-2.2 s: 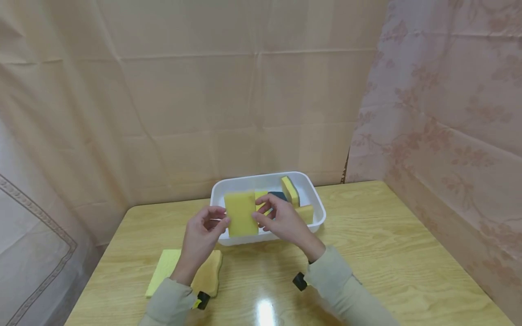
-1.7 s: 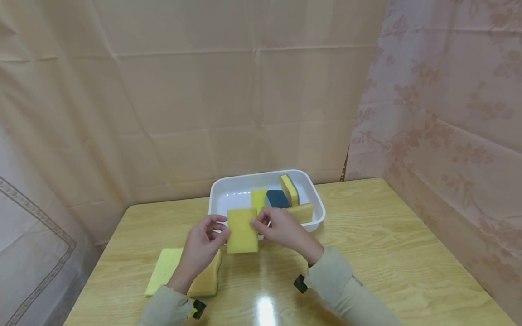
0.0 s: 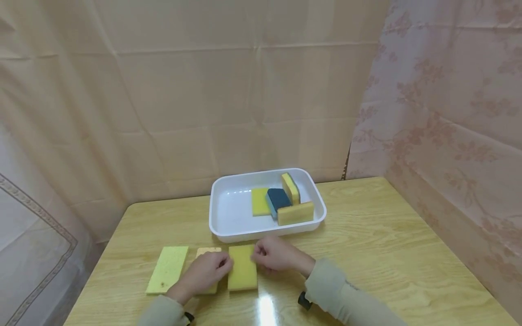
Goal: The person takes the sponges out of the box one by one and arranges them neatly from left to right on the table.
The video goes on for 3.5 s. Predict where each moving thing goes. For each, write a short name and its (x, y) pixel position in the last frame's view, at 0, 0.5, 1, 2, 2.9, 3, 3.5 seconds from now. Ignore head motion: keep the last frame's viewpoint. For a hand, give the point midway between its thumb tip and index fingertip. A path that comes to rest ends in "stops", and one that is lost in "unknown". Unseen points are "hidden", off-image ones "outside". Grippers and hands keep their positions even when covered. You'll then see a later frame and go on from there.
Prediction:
left hand: (230, 267) (230, 268) (230, 269) (229, 266) (241, 239) (244, 234) (263, 208)
right hand: (256, 261) (256, 263) (253, 265) (254, 264) (266, 225) (268, 216) (280, 196)

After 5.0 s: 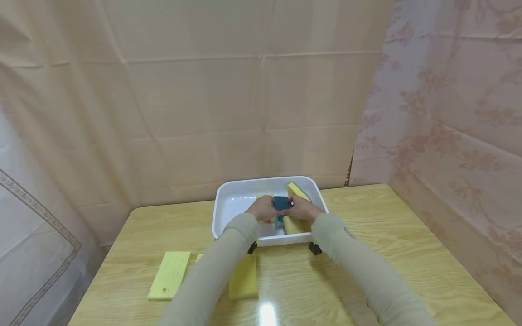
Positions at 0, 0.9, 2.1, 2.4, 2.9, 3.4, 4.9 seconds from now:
dark blue scouring sponge: (281, 205) (282, 206) (283, 200) (282, 198) (278, 196) (275, 197) (270, 209)
left hand: (279, 210) (276, 212) (275, 200) (274, 197) (269, 194) (266, 196) (261, 206)
right hand: (285, 208) (286, 208) (290, 196) (290, 194) (287, 193) (285, 193) (281, 201)

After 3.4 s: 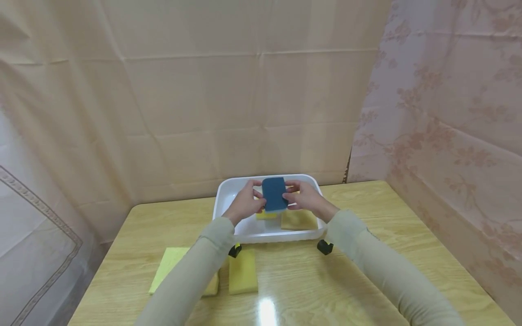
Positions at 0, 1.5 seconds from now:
dark blue scouring sponge: (274, 194) (269, 206)
left hand: (265, 193) (260, 203)

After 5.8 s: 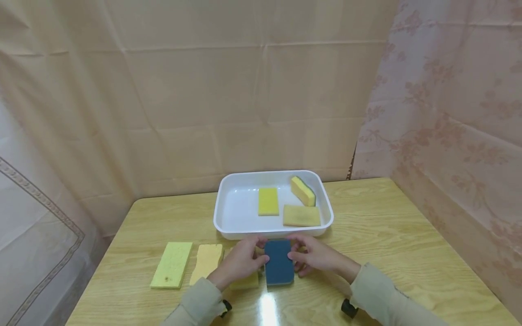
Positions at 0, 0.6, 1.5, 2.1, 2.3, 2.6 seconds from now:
left hand: (270, 250) (270, 255) (274, 257) (277, 242) (274, 230) (267, 218)
right hand: (287, 246) (288, 247) (292, 251) (291, 228) (289, 218) (287, 204)

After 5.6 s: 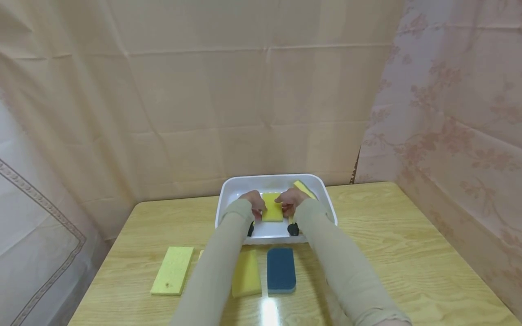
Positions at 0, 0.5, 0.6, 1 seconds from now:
left hand: (265, 209) (264, 208) (264, 207) (264, 197)

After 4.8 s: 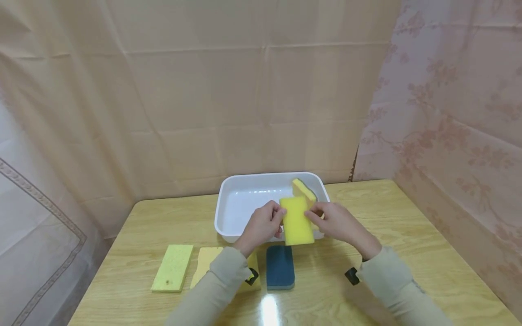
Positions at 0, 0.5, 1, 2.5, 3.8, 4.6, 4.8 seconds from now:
bright yellow rectangular sponge: (297, 221) (304, 235) (311, 256) (312, 267) stops
left hand: (286, 215) (295, 227) (297, 249) (296, 260) stops
right hand: (307, 218) (318, 231) (324, 246) (322, 261) (321, 260) (319, 254) (317, 251)

